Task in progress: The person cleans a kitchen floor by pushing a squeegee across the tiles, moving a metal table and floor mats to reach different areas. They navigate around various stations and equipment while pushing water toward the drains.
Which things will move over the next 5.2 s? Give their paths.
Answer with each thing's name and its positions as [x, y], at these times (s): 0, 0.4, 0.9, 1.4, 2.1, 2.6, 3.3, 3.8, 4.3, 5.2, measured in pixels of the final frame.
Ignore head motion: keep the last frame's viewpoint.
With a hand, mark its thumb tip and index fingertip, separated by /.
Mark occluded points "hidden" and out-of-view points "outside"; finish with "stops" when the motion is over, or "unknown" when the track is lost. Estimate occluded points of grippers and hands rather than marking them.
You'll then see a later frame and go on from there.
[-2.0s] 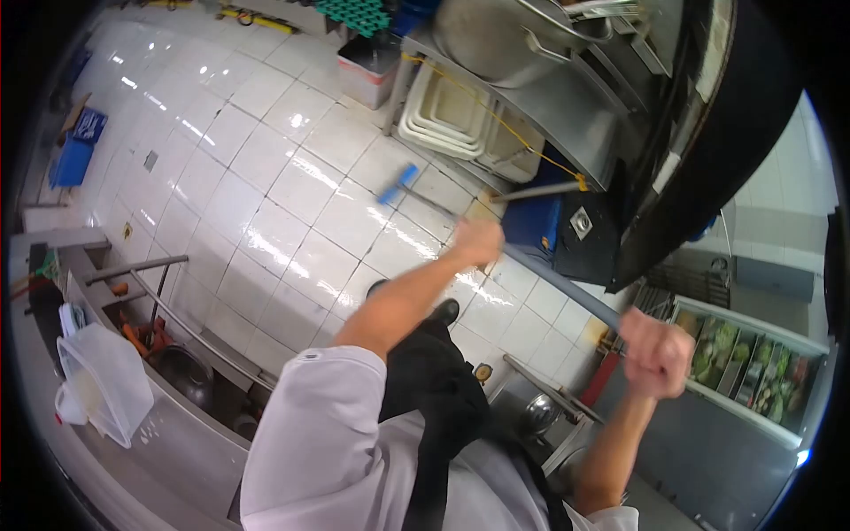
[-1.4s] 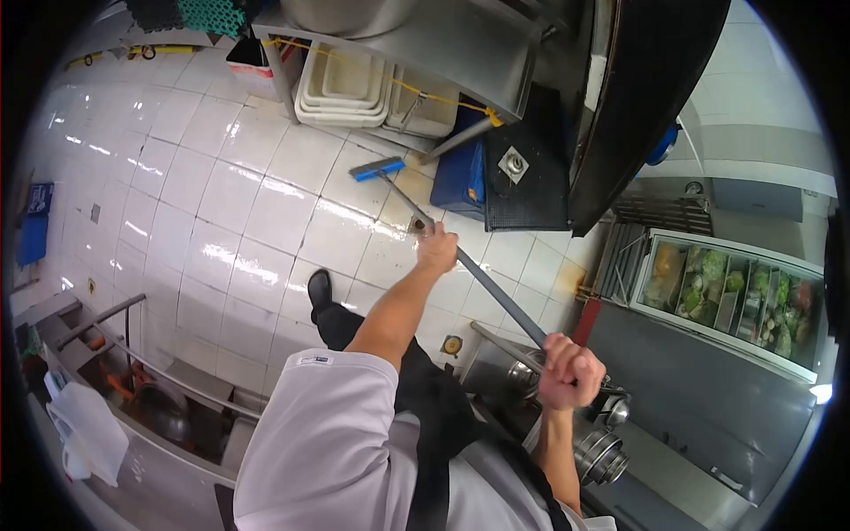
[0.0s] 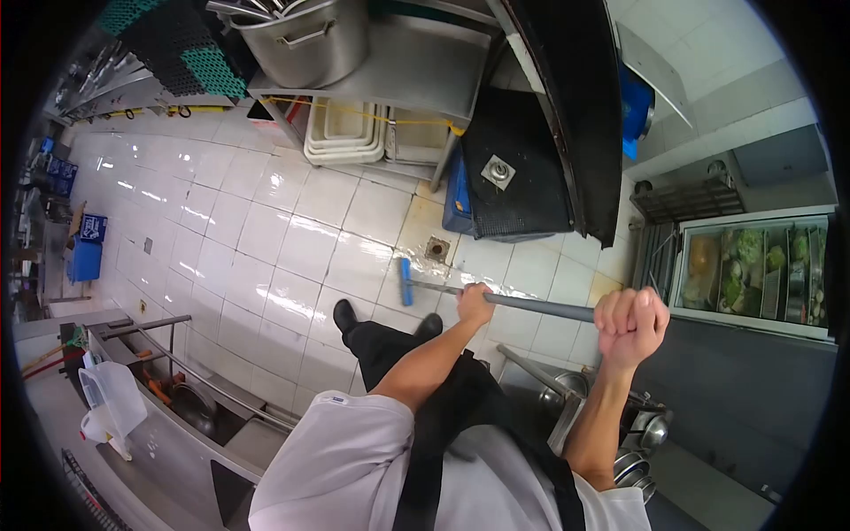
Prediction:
blue floor brush with long gray handle: [485, 296] [514, 243] [428, 79] [407, 84] [364, 119] [346, 263] [355, 259] [343, 255] [343, 277] [360, 267]
stainless steel table with yellow cord: [379, 82] [379, 82] [391, 68] [400, 67] [384, 62] [376, 68] stops
left hand: [490, 304]/[491, 293] [417, 188]/[414, 181] [307, 81]/[326, 95] [308, 79]/[329, 89] [316, 63]/[335, 74] [346, 291]/[350, 282] [353, 250]/[352, 245] [339, 214]/[342, 215] [343, 273]/[347, 270] [361, 268]/[359, 263]
right hand: [642, 292]/[635, 323] [634, 229]/[633, 264] [501, 70]/[501, 103] [424, 75]/[424, 123] [324, 155]/[324, 186] [312, 498]/[286, 489] [370, 350]/[362, 351] [356, 326]/[347, 323] [349, 403]/[354, 398] [350, 329]/[345, 329]

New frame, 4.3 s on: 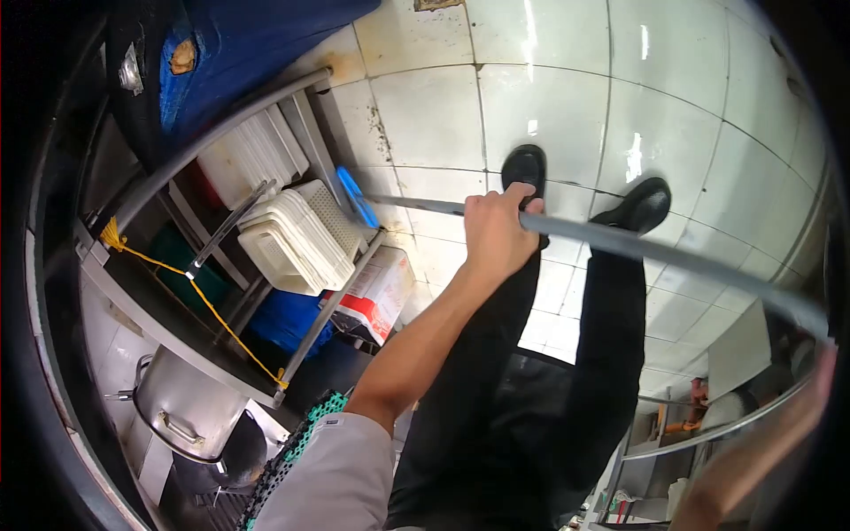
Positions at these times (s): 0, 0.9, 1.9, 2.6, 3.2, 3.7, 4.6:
blue floor brush with long gray handle: [545, 224] [508, 162] [446, 152] [530, 277] [427, 125] [449, 235] hidden
left hand: [541, 205]/[531, 193] [522, 146]/[509, 153] [410, 165]/[400, 158] [635, 308]/[619, 317] [390, 137]/[367, 127] [523, 228]/[518, 233] outside

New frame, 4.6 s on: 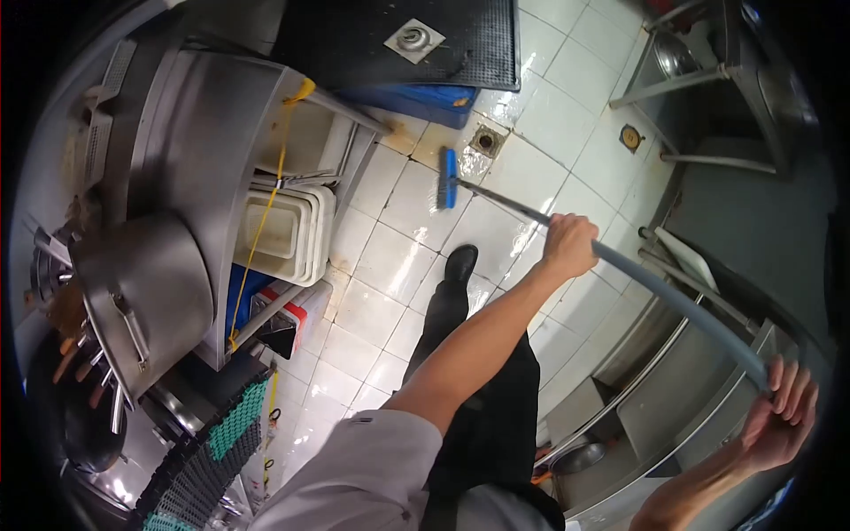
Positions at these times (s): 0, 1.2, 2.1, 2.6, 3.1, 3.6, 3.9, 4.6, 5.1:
blue floor brush with long gray handle: [574, 236] [356, 356] [306, 447] [269, 435] [297, 467] [301, 494] [314, 489] [264, 470] [277, 477]
left hand: [592, 246]/[588, 245] [410, 327]/[411, 322] [342, 347]/[345, 356] [297, 369]/[295, 366] [331, 415]/[333, 410] [310, 435]/[308, 437] [325, 425]/[323, 427] [259, 415]/[258, 415] [291, 437]/[286, 432]
right hand: [808, 395]/[795, 421] [524, 446]/[548, 472] outside outside outside outside outside outside outside

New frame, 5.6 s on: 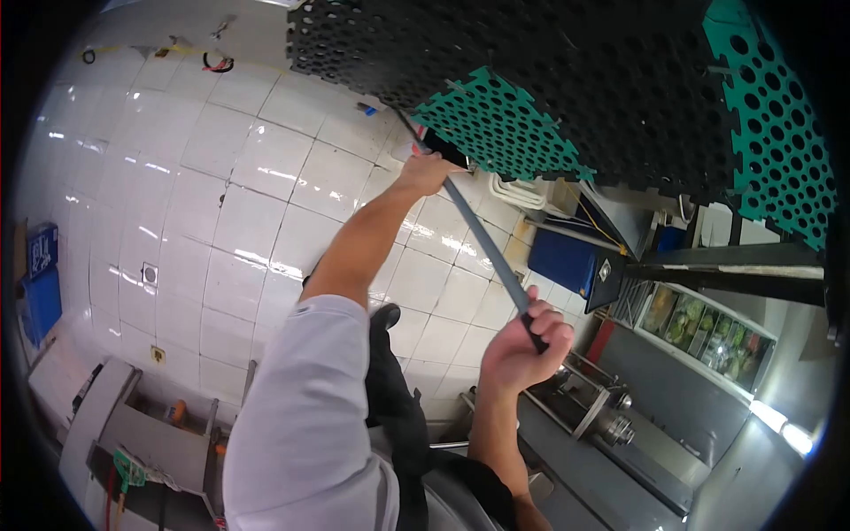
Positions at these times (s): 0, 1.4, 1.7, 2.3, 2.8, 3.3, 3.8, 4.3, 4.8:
blue floor brush with long gray handle: [445, 182] [451, 232] [483, 268] [603, 316] [605, 278] [588, 268] [573, 248] [537, 251] [510, 284]
left hand: [439, 187]/[444, 177] [427, 226]/[426, 221] [456, 265]/[455, 263] [557, 297]/[558, 297] [550, 250]/[553, 251] [519, 234]/[524, 238] [510, 219]/[516, 221] [480, 224]/[480, 228] [453, 257]/[453, 262]
right hand: [571, 330]/[548, 340] [595, 379]/[575, 391] [612, 386]/[600, 401] [689, 411]/[674, 414] [674, 407]/[664, 405] [659, 380]/[648, 387] [621, 352]/[613, 358] [590, 365]/[580, 372] [566, 410]/[553, 418]

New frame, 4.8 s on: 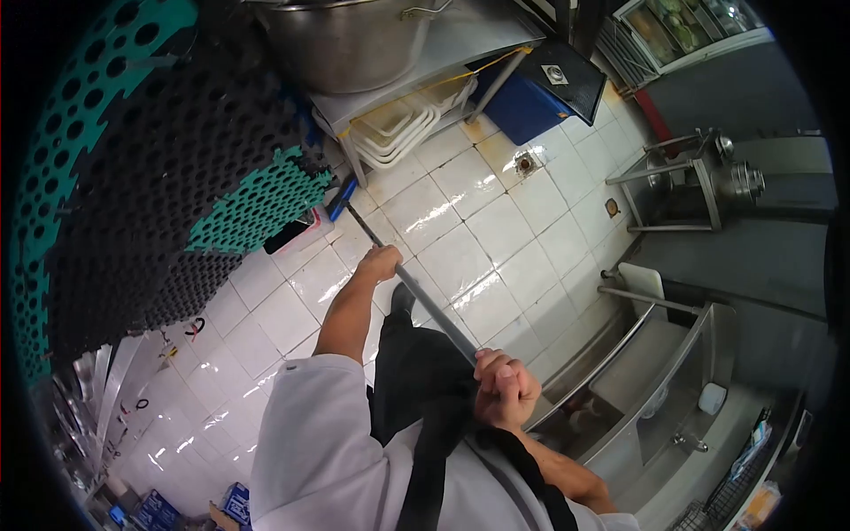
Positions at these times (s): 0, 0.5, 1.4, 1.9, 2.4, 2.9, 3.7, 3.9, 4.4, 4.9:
blue floor brush with long gray handle: [396, 267] [413, 257] [392, 232] [392, 243] [414, 261] [432, 235] [447, 240] [499, 185] [388, 236] [466, 180]
left hand: [388, 268]/[394, 268] [411, 254]/[413, 249] [397, 240]/[393, 241] [392, 256]/[389, 255] [426, 274]/[422, 274] [442, 236]/[434, 243] [432, 257]/[421, 257] [491, 205]/[487, 200] [386, 250]/[380, 253] [480, 200]/[478, 197]
right hand: [505, 367]/[495, 387] [565, 396]/[567, 393] [514, 334]/[506, 346] [509, 355]/[499, 375] [572, 383]/[559, 399] [611, 290]/[604, 302] [559, 190]/[560, 194] [625, 132]/[628, 145] [514, 161]/[512, 174] [604, 120]/[612, 140]

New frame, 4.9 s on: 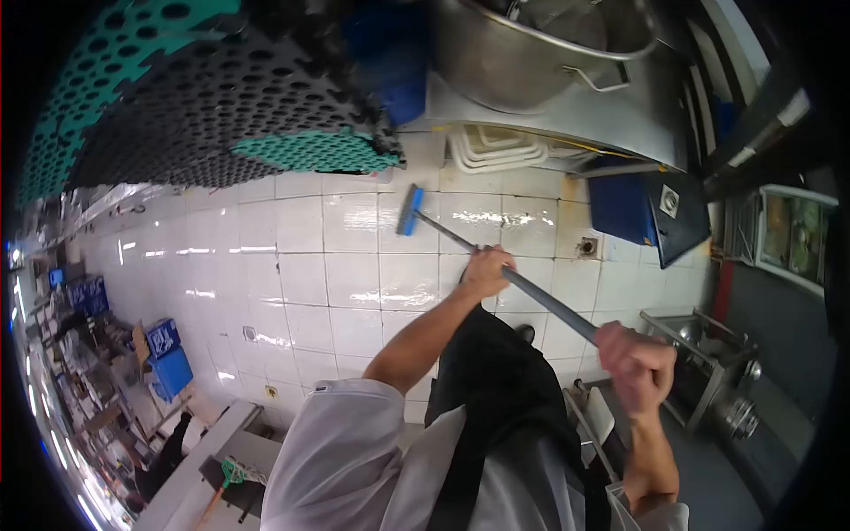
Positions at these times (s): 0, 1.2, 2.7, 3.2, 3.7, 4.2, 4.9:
blue floor brush with long gray handle: [498, 268] [693, 314] [703, 315] [692, 360] [723, 389] [698, 323] [705, 366]
left hand: [509, 275]/[509, 271] [657, 312]/[659, 307] [663, 304]/[662, 302] [653, 355]/[651, 355] [682, 393]/[682, 387] [662, 324]/[671, 320] [665, 366]/[665, 359]
right hand: [629, 361]/[624, 372] [760, 402]/[749, 411] [750, 386]/[742, 393] [733, 435]/[725, 440] [744, 481]/[733, 485] [706, 373]/[704, 379] [727, 434]/[716, 436]

